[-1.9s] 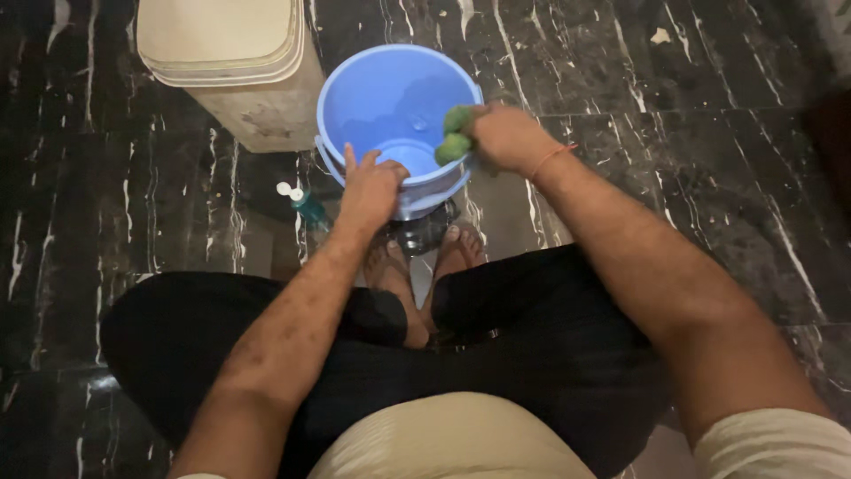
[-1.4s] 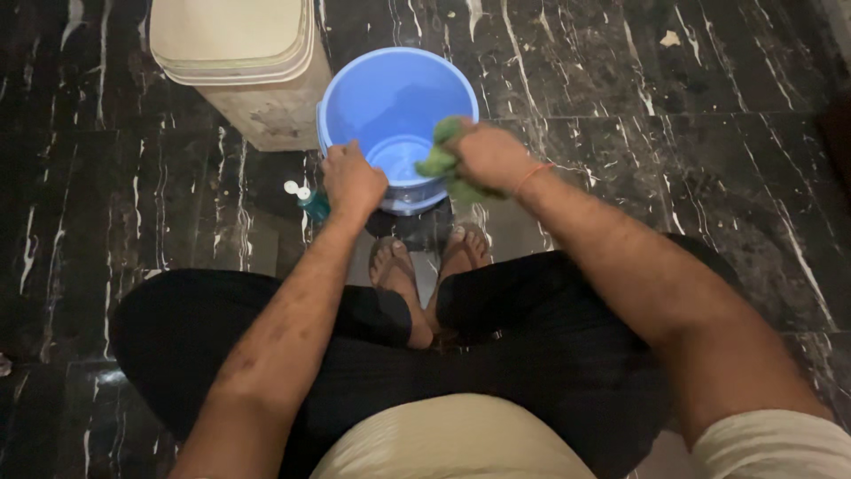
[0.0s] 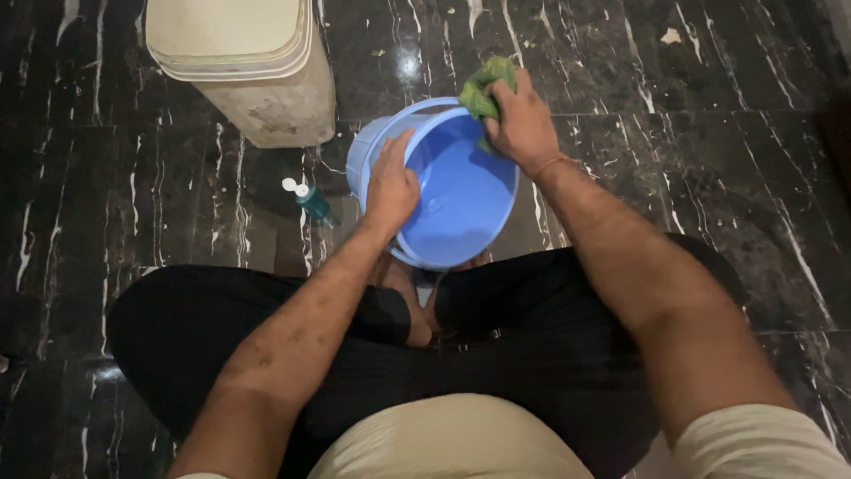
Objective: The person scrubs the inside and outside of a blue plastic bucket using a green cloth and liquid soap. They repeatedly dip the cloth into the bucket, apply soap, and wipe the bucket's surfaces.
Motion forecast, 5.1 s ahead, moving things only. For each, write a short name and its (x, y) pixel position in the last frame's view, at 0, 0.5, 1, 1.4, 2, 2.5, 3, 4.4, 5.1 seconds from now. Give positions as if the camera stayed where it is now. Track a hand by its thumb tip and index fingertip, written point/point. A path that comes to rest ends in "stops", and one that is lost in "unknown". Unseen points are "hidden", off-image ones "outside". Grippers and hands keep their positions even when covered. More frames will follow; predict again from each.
blue plastic bucket: (439, 181) (438, 185) (436, 191) (440, 183) (434, 184) (439, 184) (438, 179) (468, 145) (458, 131)
green cloth: (485, 90) (446, 128) (442, 121) (504, 147) (486, 118) (429, 145) (495, 139) (432, 142) (434, 197)
left hand: (403, 168)/(407, 130) (404, 165)/(404, 135) (406, 167)/(404, 137) (409, 167)/(405, 138) (404, 171)/(397, 140) (416, 170)/(403, 141) (403, 168)/(393, 138) (398, 156)/(396, 108) (384, 142)/(385, 88)
right hand: (486, 119)/(488, 92) (464, 142)/(442, 114) (450, 148)/(429, 113) (509, 125)/(511, 89) (508, 97)/(517, 58) (441, 143)/(428, 111) (507, 118)/(504, 95) (446, 123)/(437, 100) (442, 191)/(433, 180)

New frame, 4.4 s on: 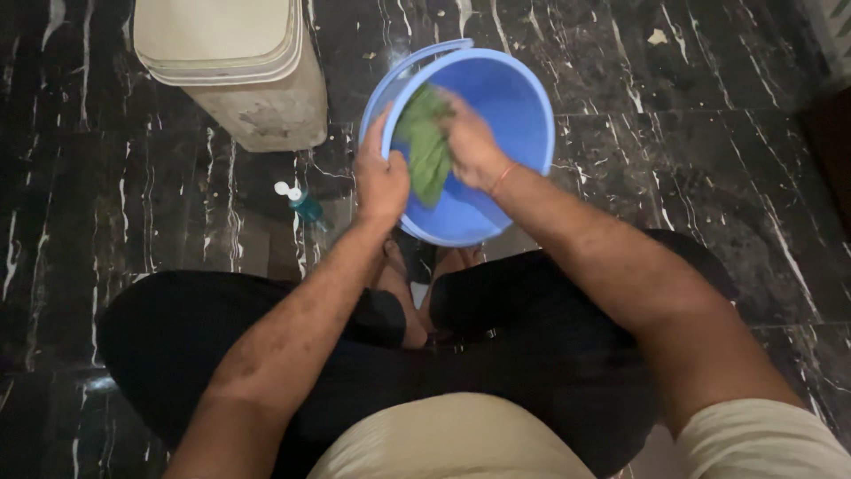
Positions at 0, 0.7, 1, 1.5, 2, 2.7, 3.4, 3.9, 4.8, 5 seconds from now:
blue plastic bucket: (461, 144) (451, 130) (472, 150) (493, 142) (451, 123) (405, 127) (397, 135) (411, 142) (438, 140) (441, 136)
green cloth: (425, 141) (428, 197) (455, 109) (430, 170) (452, 187) (449, 155) (488, 91) (496, 100) (459, 58) (433, 81)
left hand: (391, 156)/(389, 107) (377, 141)/(377, 87) (391, 137)/(400, 82) (404, 147)/(413, 89) (362, 128)/(354, 84) (341, 158)/(327, 135) (366, 177)/(322, 155) (424, 211)/(424, 188) (414, 135)/(409, 120) (395, 124)/(389, 114)
right hand: (439, 122)/(430, 99) (436, 190)/(427, 179) (471, 135)/(473, 131) (424, 145)/(410, 133) (460, 173)/(462, 170) (457, 134)/(446, 140) (510, 53)/(504, 62) (507, 74)/(517, 62) (482, 74)/(489, 48) (448, 113)/(450, 87)

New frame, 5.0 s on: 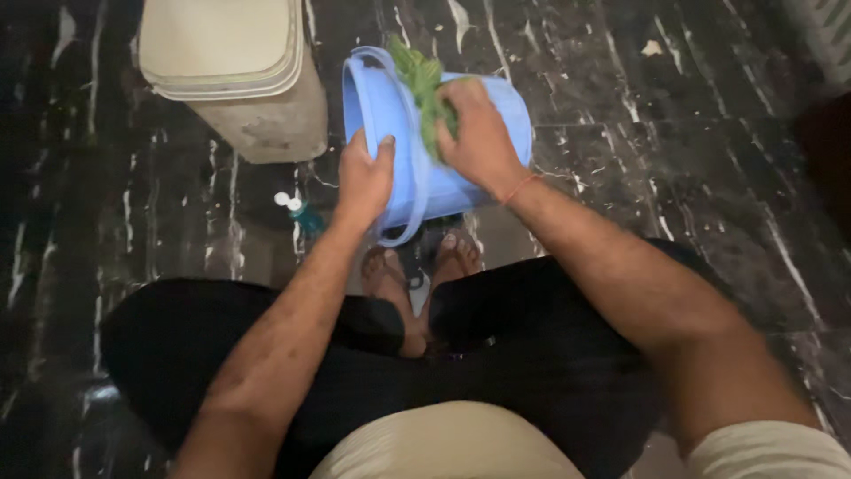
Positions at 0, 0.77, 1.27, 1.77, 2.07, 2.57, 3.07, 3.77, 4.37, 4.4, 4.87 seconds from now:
blue plastic bucket: (433, 146) (460, 166) (444, 164) (414, 139) (433, 122) (420, 120) (404, 118) (422, 125) (425, 120) (425, 120) (449, 126)
green cloth: (423, 93) (404, 134) (474, 97) (465, 52) (376, 130) (416, 87) (481, 27) (434, 59) (459, 50) (437, 59) (532, 74)
left hand: (387, 136)/(382, 126) (382, 132)/(403, 139) (382, 133)/(396, 134) (327, 121)/(357, 115) (325, 122)/(354, 110) (324, 120)/(359, 105) (366, 130)/(386, 117) (419, 160)/(422, 149) (409, 155)/(411, 142) (409, 156)/(411, 144) (386, 160)/(394, 147)
right hand: (439, 124)/(440, 98) (406, 151)/(400, 119) (471, 96)/(476, 61) (467, 94)/(460, 49) (417, 163)/(391, 131) (440, 141)/(416, 108) (479, 90)/(474, 53) (450, 113)/(441, 76) (466, 98)/(457, 61) (452, 110)/(438, 73) (528, 56)/(533, 29)

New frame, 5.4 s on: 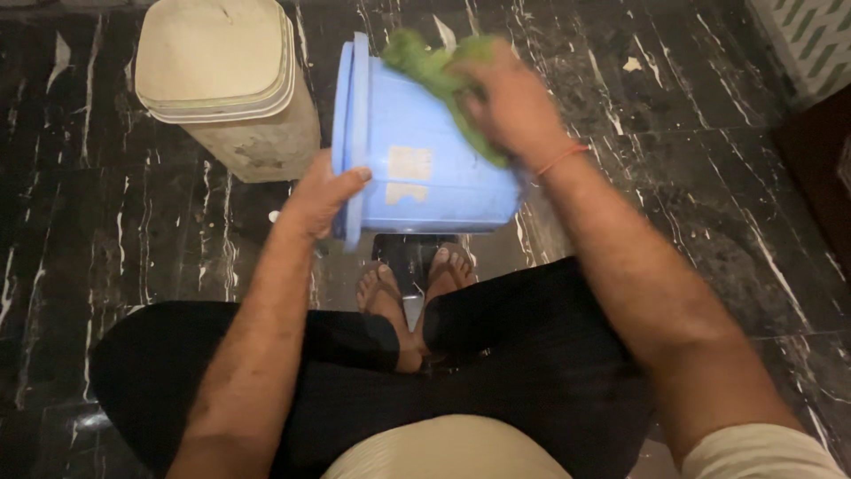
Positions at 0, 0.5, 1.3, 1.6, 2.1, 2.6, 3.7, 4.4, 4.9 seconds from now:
blue plastic bucket: (423, 148) (416, 134) (414, 123) (382, 144) (385, 156) (397, 164) (392, 165) (419, 170) (467, 214)
green cloth: (439, 77) (563, 57) (519, 79) (397, 141) (421, 132) (479, 116) (437, 187) (442, 214) (436, 215)
left hand: (365, 171)/(370, 160) (284, 145)/(315, 123) (319, 137)/(351, 118) (343, 143)/(363, 122) (394, 159)/(401, 148) (450, 237)/(440, 208) (396, 198)/(384, 179) (372, 206)/(368, 200) (421, 230)/(397, 199)
right hand: (466, 102)/(458, 72) (567, 30)/(558, 26) (523, 86)/(531, 71) (418, 175)/(410, 152) (434, 138)/(433, 113) (488, 105)/(480, 101) (445, 186)/(438, 181) (457, 211)/(455, 203) (433, 174)/(425, 171)

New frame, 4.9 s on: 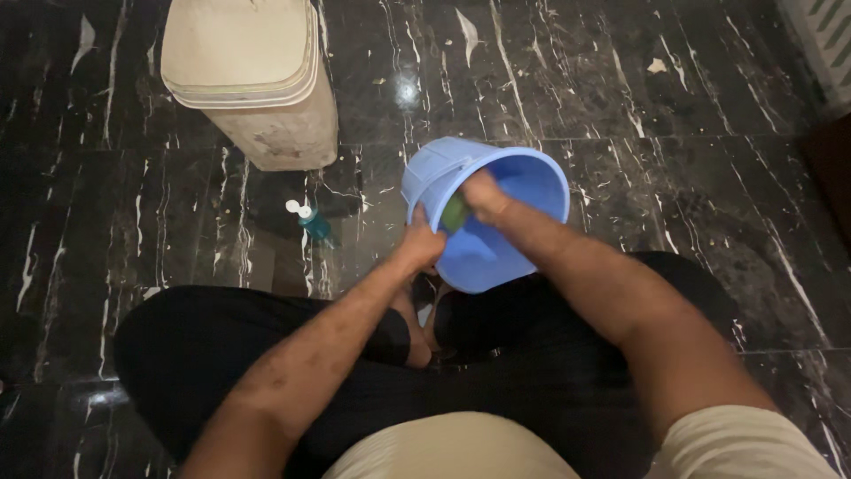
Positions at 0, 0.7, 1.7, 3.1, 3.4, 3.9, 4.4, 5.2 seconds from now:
blue plastic bucket: (485, 213) (495, 149) (512, 129) (474, 146) (467, 131) (487, 168) (463, 148) (424, 167)
green cloth: (453, 213) (431, 167) (450, 164) (446, 126) (420, 187) (504, 172) (450, 118) (431, 147)
left hand: (438, 227)/(416, 195) (452, 215)/(460, 210) (448, 208)/(415, 154) (417, 196)/(393, 155) (416, 186)/(388, 145) (426, 189)/(409, 138) (405, 186)/(385, 151) (378, 184)/(352, 151)
right hand: (452, 172)/(444, 168) (437, 140)/(425, 144) (453, 125)/(437, 115) (451, 100)/(444, 95) (413, 185)/(403, 179) (468, 168)/(474, 164) (462, 109)/(451, 104) (445, 170)/(451, 171)

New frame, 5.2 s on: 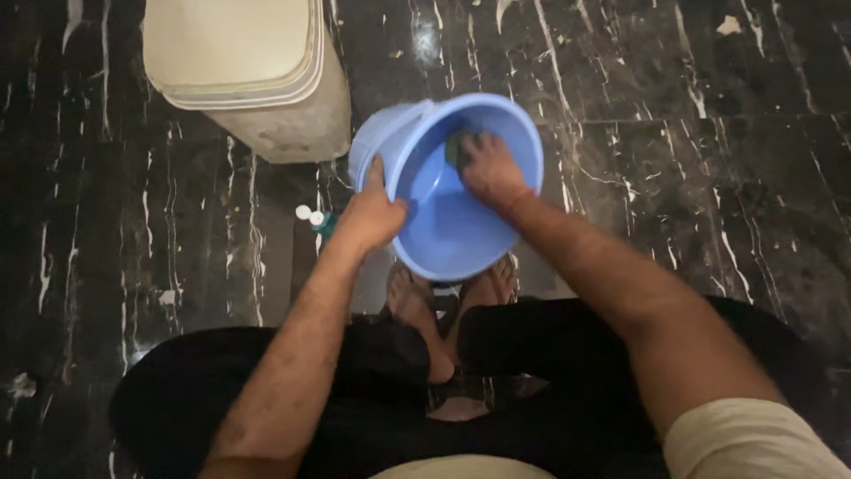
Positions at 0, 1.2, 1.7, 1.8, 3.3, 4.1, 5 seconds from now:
blue plastic bucket: (451, 184) (476, 170) (483, 179) (484, 178) (453, 195) stops
green cloth: (457, 149) (461, 158) (435, 210) (439, 232) hidden (451, 178) (446, 215)
left hand: (397, 208)/(367, 165) (418, 132)/(408, 108) (433, 146)/(442, 109) (429, 157)/(446, 109) (408, 149)/(420, 125) (405, 152)/(426, 120) (415, 151)/(432, 125)
right hand: (473, 177)/(480, 177) (471, 176)/(468, 166) (416, 182)/(408, 174) (425, 221)/(414, 214) (447, 236)/(445, 229) (464, 203)/(463, 195) (455, 221)/(455, 214)

